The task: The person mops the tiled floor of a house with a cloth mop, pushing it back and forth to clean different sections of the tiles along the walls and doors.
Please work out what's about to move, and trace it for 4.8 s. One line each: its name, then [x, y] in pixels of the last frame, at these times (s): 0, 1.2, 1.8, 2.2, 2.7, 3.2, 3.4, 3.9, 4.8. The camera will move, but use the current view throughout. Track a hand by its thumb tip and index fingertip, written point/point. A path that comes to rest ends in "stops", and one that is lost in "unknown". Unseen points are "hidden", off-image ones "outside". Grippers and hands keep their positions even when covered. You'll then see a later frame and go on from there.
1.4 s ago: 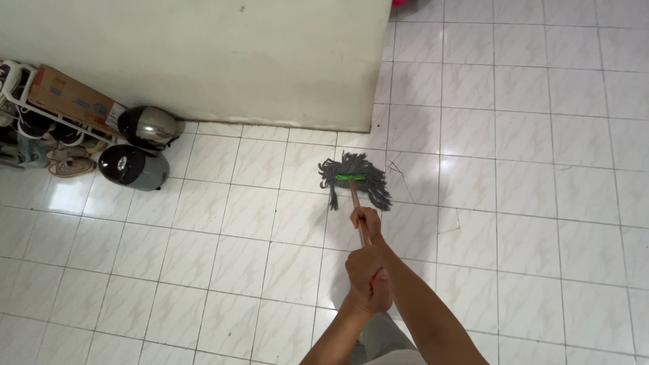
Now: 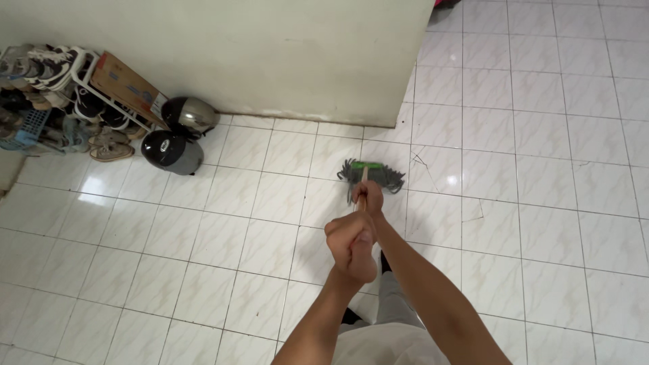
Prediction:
gray string mop with green clamp and orange handle: [366, 174] [368, 147] [354, 181] [348, 182] [341, 170] [353, 140] [353, 141] [347, 174] [331, 144]
left hand: [364, 231]/[360, 243] [386, 245]/[365, 260] [354, 233]/[355, 250] [350, 248]/[354, 261] [347, 231]/[352, 247] [360, 224]/[361, 236] [358, 224]/[359, 236] [345, 222]/[348, 236] [336, 224]/[335, 237]
right hand: [366, 180]/[363, 197] [372, 171]/[363, 181] [350, 202]/[349, 218] [352, 198]/[347, 213] [333, 207]/[341, 210] [342, 192]/[350, 195] [340, 192]/[347, 195] [333, 204]/[344, 207] [328, 197]/[334, 199]

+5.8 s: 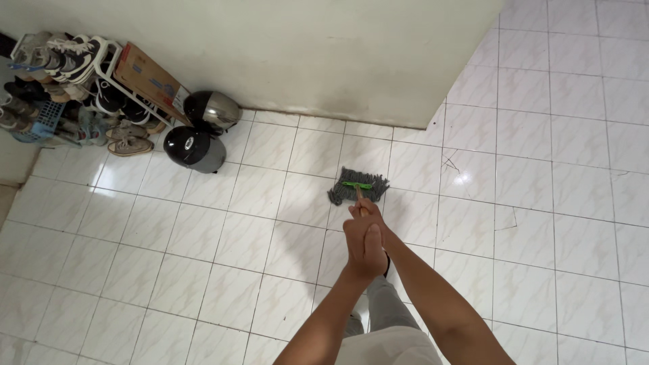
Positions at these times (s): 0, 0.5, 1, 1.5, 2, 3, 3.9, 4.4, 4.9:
gray string mop with green clamp and orange handle: [358, 189] [352, 174] [342, 147] [342, 150] [316, 183] [327, 137] [322, 185] [326, 165] [334, 139]
left hand: [375, 228]/[375, 244] [355, 223]/[358, 238] [346, 229]/[345, 243] [346, 230]/[345, 243] [322, 237]/[324, 251] [336, 216]/[335, 226] [317, 198]/[315, 215] [338, 227]/[337, 237] [340, 225]/[335, 233]
right hand: [357, 204]/[360, 208] [344, 200]/[353, 204] [332, 197]/[340, 201] [334, 199]/[340, 201] [318, 220]/[325, 217] [327, 195]/[332, 192] [320, 202]/[326, 208] [329, 207]/[335, 206] [336, 198]/[341, 197]

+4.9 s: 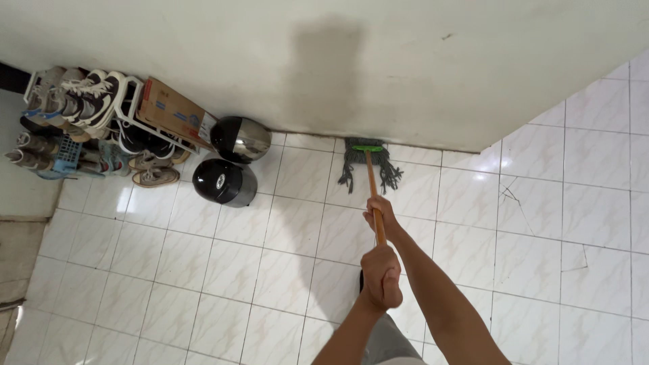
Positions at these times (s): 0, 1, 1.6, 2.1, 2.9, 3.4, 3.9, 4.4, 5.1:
gray string mop with green clamp and orange handle: [367, 157] [345, 203] [326, 200] [325, 145] [339, 217] [314, 183] [314, 143] [333, 161] [308, 199]
left hand: [394, 269]/[387, 276] [369, 227]/[364, 245] [324, 249]/[321, 266] [336, 243]/[333, 256] [354, 284]/[350, 295] [329, 280]/[325, 289] [332, 252]/[327, 264] [336, 243]/[336, 254] [301, 260]/[301, 271]
right hand: [365, 212]/[372, 212] [374, 206]/[380, 217] [323, 217]/[334, 217] [330, 200]/[334, 196] [336, 227]/[344, 230] [319, 217]/[327, 221] [320, 198]/[328, 200] [330, 195]/[337, 197] [314, 212]/[323, 218]

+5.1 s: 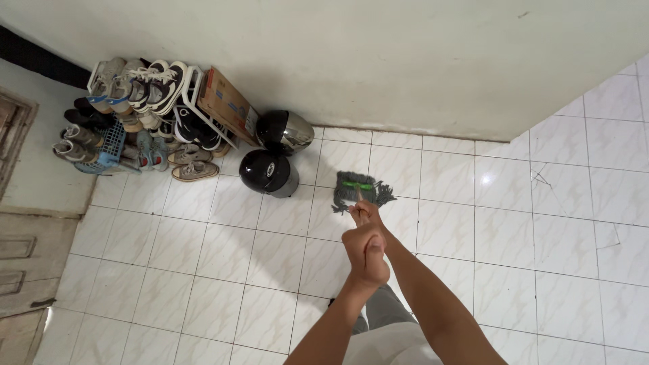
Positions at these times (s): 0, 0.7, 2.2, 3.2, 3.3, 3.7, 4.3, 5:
gray string mop with green clamp and orange handle: [358, 191] [341, 139] [326, 155] [327, 157] [327, 166] [325, 169] [314, 136] [340, 163]
left hand: [378, 240]/[376, 251] [372, 233]/[368, 244] [351, 233]/[348, 244] [347, 226]/[345, 233] [344, 226]/[344, 234] [341, 240]/[340, 249] [332, 235]/[333, 246] [344, 206]/[347, 219]
right hand: [350, 207]/[360, 212] [339, 194]/[348, 196] [326, 196]/[334, 200] [330, 194]/[337, 196] [329, 196]/[336, 199] [328, 202]/[335, 203] [323, 189]/[332, 190] [334, 183]/[341, 185]

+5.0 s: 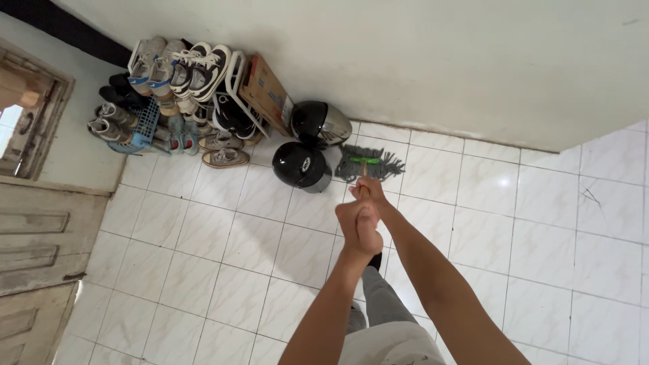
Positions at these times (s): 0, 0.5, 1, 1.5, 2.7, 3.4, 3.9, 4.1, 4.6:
gray string mop with green clamp and orange handle: [365, 164] [363, 196] [367, 151] [372, 155] [393, 143] [384, 152] [369, 215] [387, 223] [458, 197]
left hand: [368, 211]/[369, 224] [355, 222]/[354, 236] [366, 259]/[361, 266] [371, 239]/[369, 248] [428, 249]/[420, 254] [414, 214]/[415, 224] [401, 250]/[409, 263] [465, 270]/[469, 278] outside
right hand: [357, 183]/[363, 186] [349, 202]/[357, 207] [354, 204]/[365, 208] [358, 197]/[370, 201] [387, 196]/[400, 198] [380, 188]/[392, 189] [362, 235]/[372, 228] [382, 243]/[393, 234] [465, 226]/[474, 220]

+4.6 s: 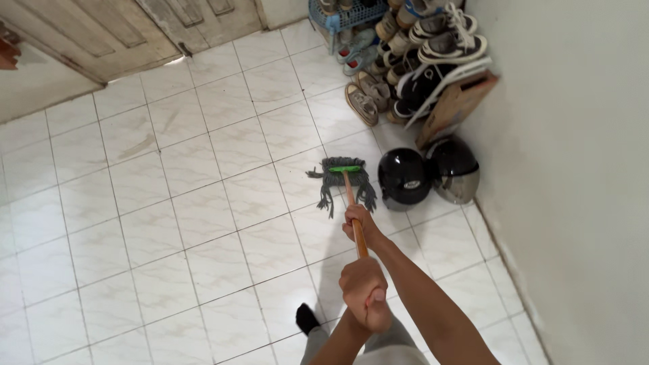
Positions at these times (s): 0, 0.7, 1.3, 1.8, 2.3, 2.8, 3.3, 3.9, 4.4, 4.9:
gray string mop with green clamp and orange handle: [346, 176] [363, 164] [372, 179] [371, 156] [372, 161] [361, 159] [332, 130] [309, 119] [335, 146] [309, 128]
left hand: [382, 284]/[376, 295] [444, 256]/[439, 269] [447, 253]/[440, 265] [475, 262]/[468, 273] [487, 229]/[481, 239] [472, 231]/[465, 240] [430, 193]/[428, 204] [399, 190]/[396, 196] [407, 188]/[406, 195] [385, 160]/[384, 175]
right hand: [347, 224]/[355, 224] [370, 216]/[378, 210] [379, 218]/[383, 215] [384, 212]/[389, 209] [385, 200]/[391, 202] [379, 200]/[384, 202] [355, 179]/[361, 182] [348, 180]/[346, 176] [360, 187]/[361, 183] [331, 169]/[334, 168]

